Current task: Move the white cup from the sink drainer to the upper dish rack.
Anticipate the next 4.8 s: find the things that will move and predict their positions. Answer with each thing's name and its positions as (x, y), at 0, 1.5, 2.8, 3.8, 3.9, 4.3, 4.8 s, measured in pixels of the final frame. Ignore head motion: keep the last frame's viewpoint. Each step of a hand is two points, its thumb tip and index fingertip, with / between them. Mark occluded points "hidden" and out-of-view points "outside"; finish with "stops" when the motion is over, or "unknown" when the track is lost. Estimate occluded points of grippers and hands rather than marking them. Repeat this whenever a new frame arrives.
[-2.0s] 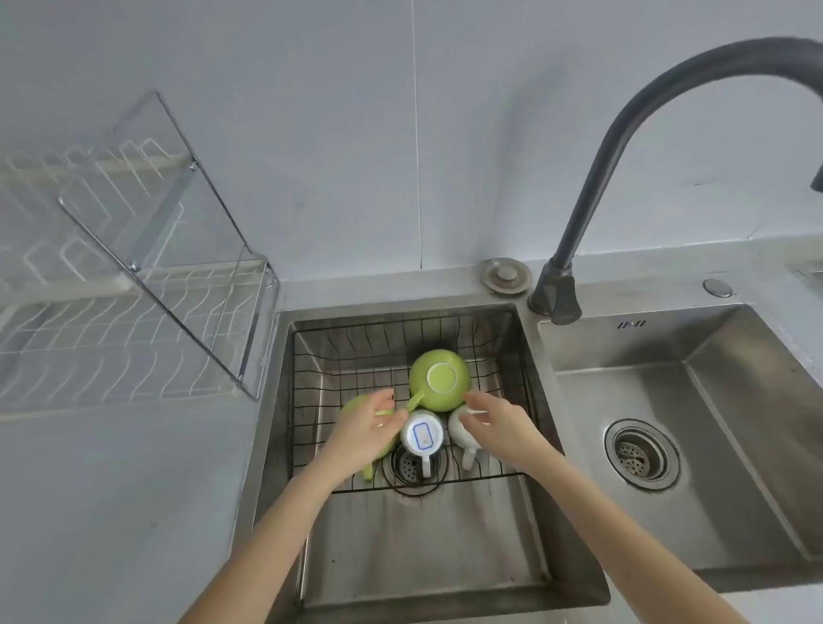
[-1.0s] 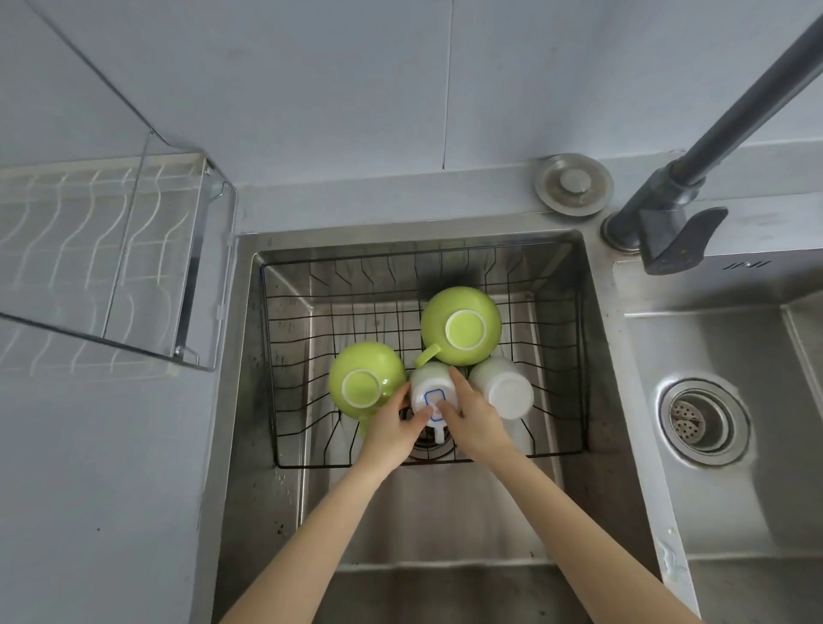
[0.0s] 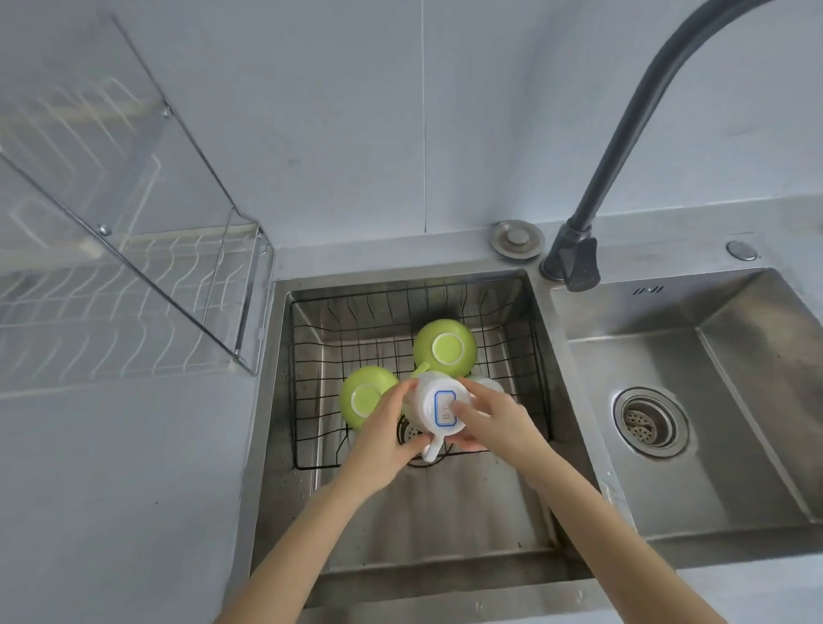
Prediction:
white cup with blue label: (437, 404) (114, 450) outside (42, 172) stops
left hand: (433, 435)/(419, 378) (56, 520)/(69, 405) outside (6, 182)/(27, 128) outside/(8, 116) outside outside/(23, 78)
right hand: (456, 402)/(442, 382) (163, 446)/(174, 362) outside (26, 175)/(46, 121) (21, 170)/(42, 117) outside (189, 209)/(188, 132)

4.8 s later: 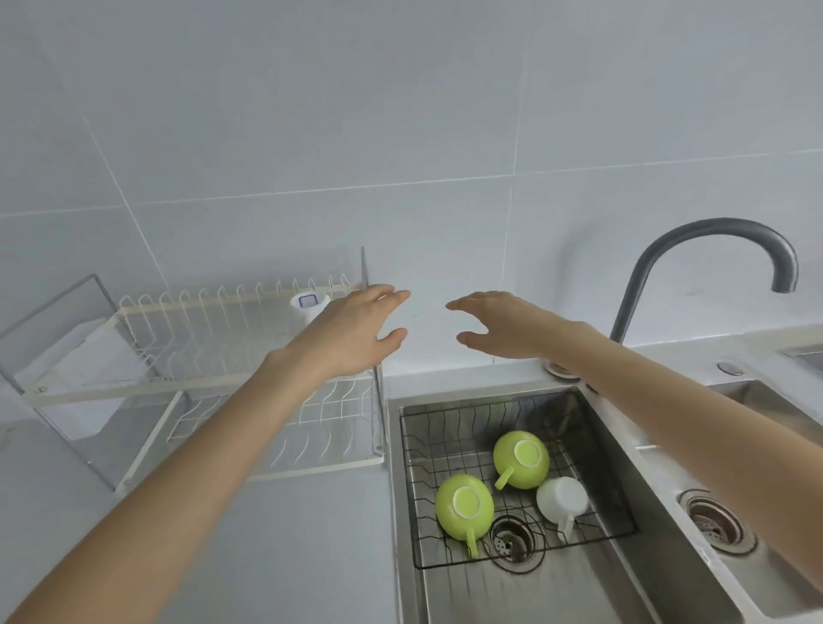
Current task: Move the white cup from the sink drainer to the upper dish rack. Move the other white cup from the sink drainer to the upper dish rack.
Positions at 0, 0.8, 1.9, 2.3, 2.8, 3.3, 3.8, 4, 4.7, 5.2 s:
plain white cup: (562, 499) (562, 499) (561, 491) (564, 494) (566, 491) (576, 473) (575, 473) (550, 475) (408, 426) (261, 337)
left hand: (405, 324)/(409, 281) (563, 411)/(544, 381) (566, 488)/(550, 484) (564, 490)/(552, 486) (564, 487)/(550, 482) (567, 465)/(556, 458) (568, 463)/(553, 460) (549, 496)/(531, 463) (394, 446)/(382, 415) (239, 358)/(242, 316)
right hand: (458, 330)/(444, 299) (584, 414)/(572, 389) (568, 489)/(570, 482) (571, 485)/(572, 479) (574, 478)/(571, 473) (600, 482)/(581, 451) (586, 492)/(574, 443) (561, 492)/(552, 445) (414, 435)/(416, 393) (273, 341)/(286, 308)

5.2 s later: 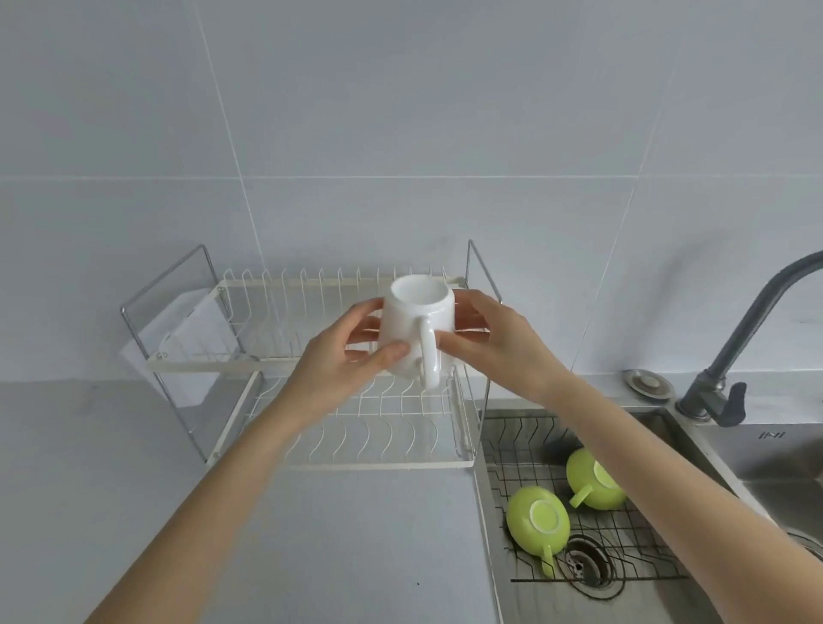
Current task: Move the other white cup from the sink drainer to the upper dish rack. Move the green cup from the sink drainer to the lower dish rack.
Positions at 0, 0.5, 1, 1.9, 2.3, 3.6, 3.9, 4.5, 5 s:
plain white cup: (418, 325) (339, 270) (336, 312) stops
left hand: (409, 347)/(401, 302) (332, 284)/(329, 254) (327, 324)/(327, 302) (310, 280)/(307, 258) (384, 237)/(379, 210) (601, 404)/(576, 378) (575, 452)/(549, 431) (547, 510)/(519, 501) (539, 515)/(510, 496)
right hand: (428, 331)/(432, 297) (338, 272)/(354, 254) (330, 314)/(357, 301) (356, 289)/(369, 265) (443, 262)/(445, 224) (651, 408)/(631, 385) (620, 453)/(604, 433) (566, 503)/(565, 494) (554, 510)/(558, 494)

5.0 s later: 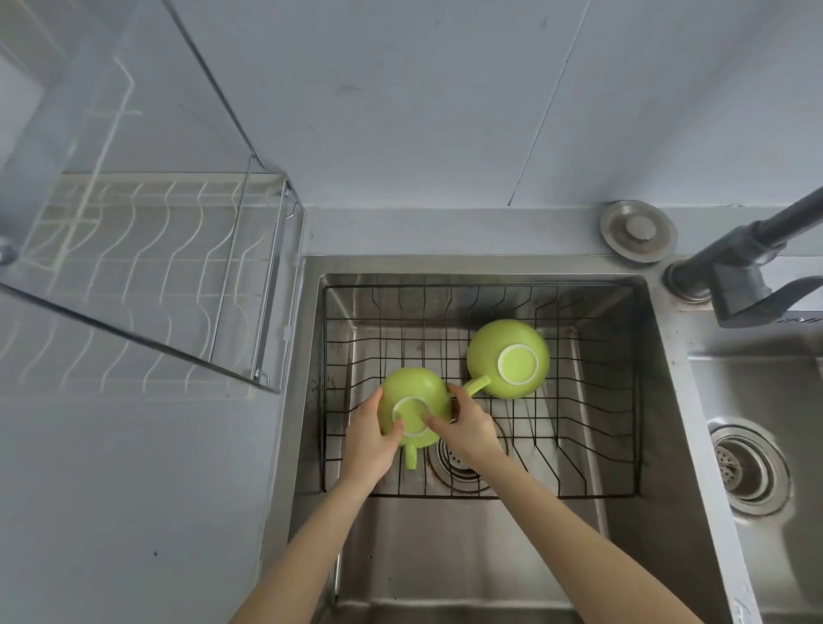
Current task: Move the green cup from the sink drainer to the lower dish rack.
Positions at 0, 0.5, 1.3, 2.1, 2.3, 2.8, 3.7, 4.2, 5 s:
green cup: (414, 407) (426, 416) (429, 488) (176, 542) (117, 524) (111, 404) (188, 296) (173, 292) (176, 291)
left hand: (403, 418)/(378, 385) (416, 433)/(395, 390) (409, 571)/(372, 455) outside/(50, 525) outside (7, 478)/outside (118, 315)/(122, 257) (87, 321)/(89, 260) (128, 547)/(142, 449)
right hand: (425, 414)/(447, 383) (441, 421)/(461, 391) (458, 527)/(478, 462) outside/(196, 519) (41, 620)/(133, 498) (25, 460)/(111, 376) (140, 289)/(203, 250) (125, 323)/(200, 262) (224, 551)/(257, 458)

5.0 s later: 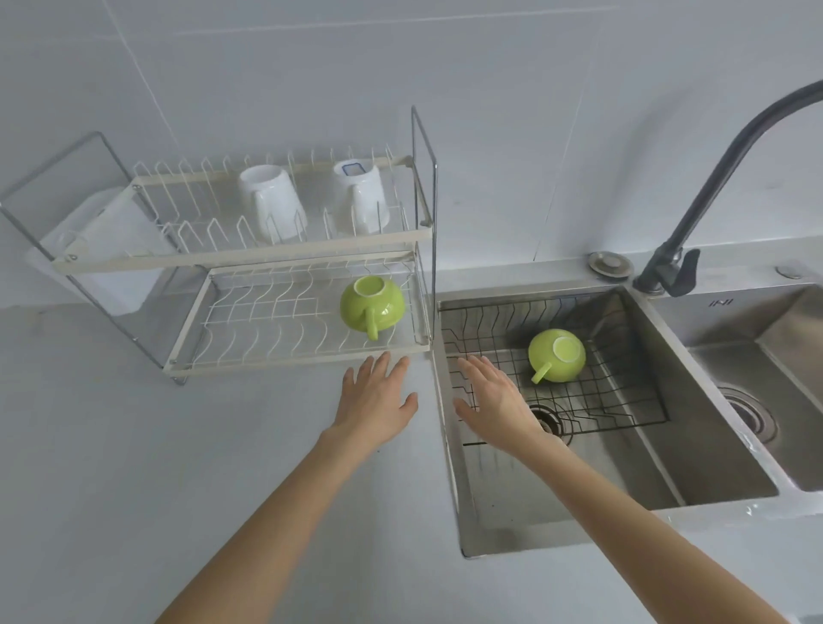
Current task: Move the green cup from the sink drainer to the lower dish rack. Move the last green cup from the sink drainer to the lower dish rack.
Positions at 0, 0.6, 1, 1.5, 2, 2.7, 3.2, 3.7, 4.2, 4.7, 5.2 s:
green cup: (557, 355) (557, 355) (557, 355) (559, 354) (553, 361) (560, 365) (557, 387) (485, 414) (395, 402) (320, 358) (298, 324)
left hand: (412, 387)/(404, 349) (554, 367)/(534, 334) (573, 354)/(551, 328) (567, 347)/(541, 331) (563, 349)/(533, 334) (571, 353)/(541, 345) (563, 378)/(534, 367) (482, 431)/(452, 406) (375, 419)/(358, 384) (293, 365)/(281, 342) (277, 327)/(264, 299)
right hand: (454, 395)/(458, 353) (579, 376)/(579, 341) (597, 368)/(596, 343) (583, 358)/(584, 358) (576, 353)/(574, 358) (595, 355)/(592, 355) (596, 369)/(592, 368) (513, 391)/(515, 386) (409, 379)/(422, 373) (317, 336)/(345, 326) (299, 296)/(319, 303)

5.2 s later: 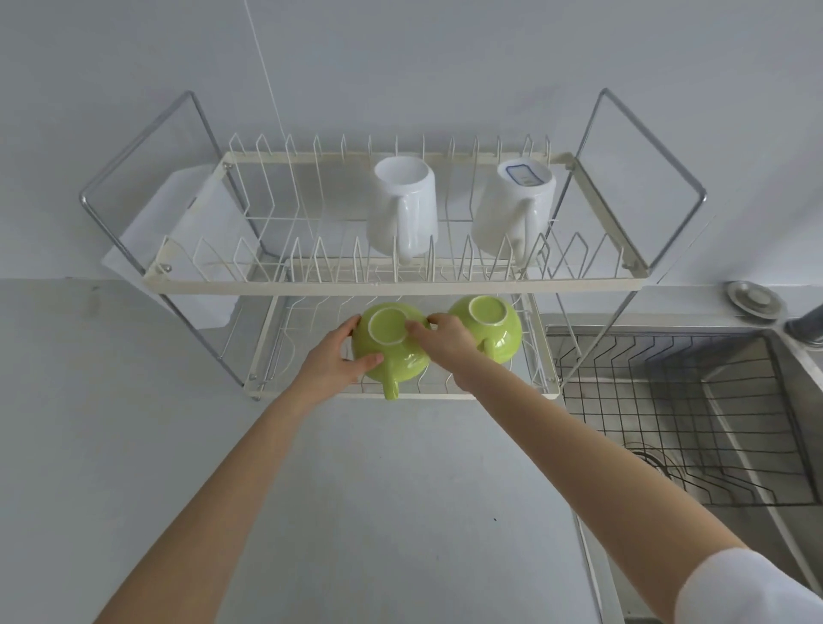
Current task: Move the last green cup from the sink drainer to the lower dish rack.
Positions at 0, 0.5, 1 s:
left hand: (380, 353)/(359, 312) (382, 334)/(367, 300) (380, 331)/(365, 298)
right hand: (409, 319)/(423, 323) (404, 336)/(418, 326) (403, 353)/(424, 308)

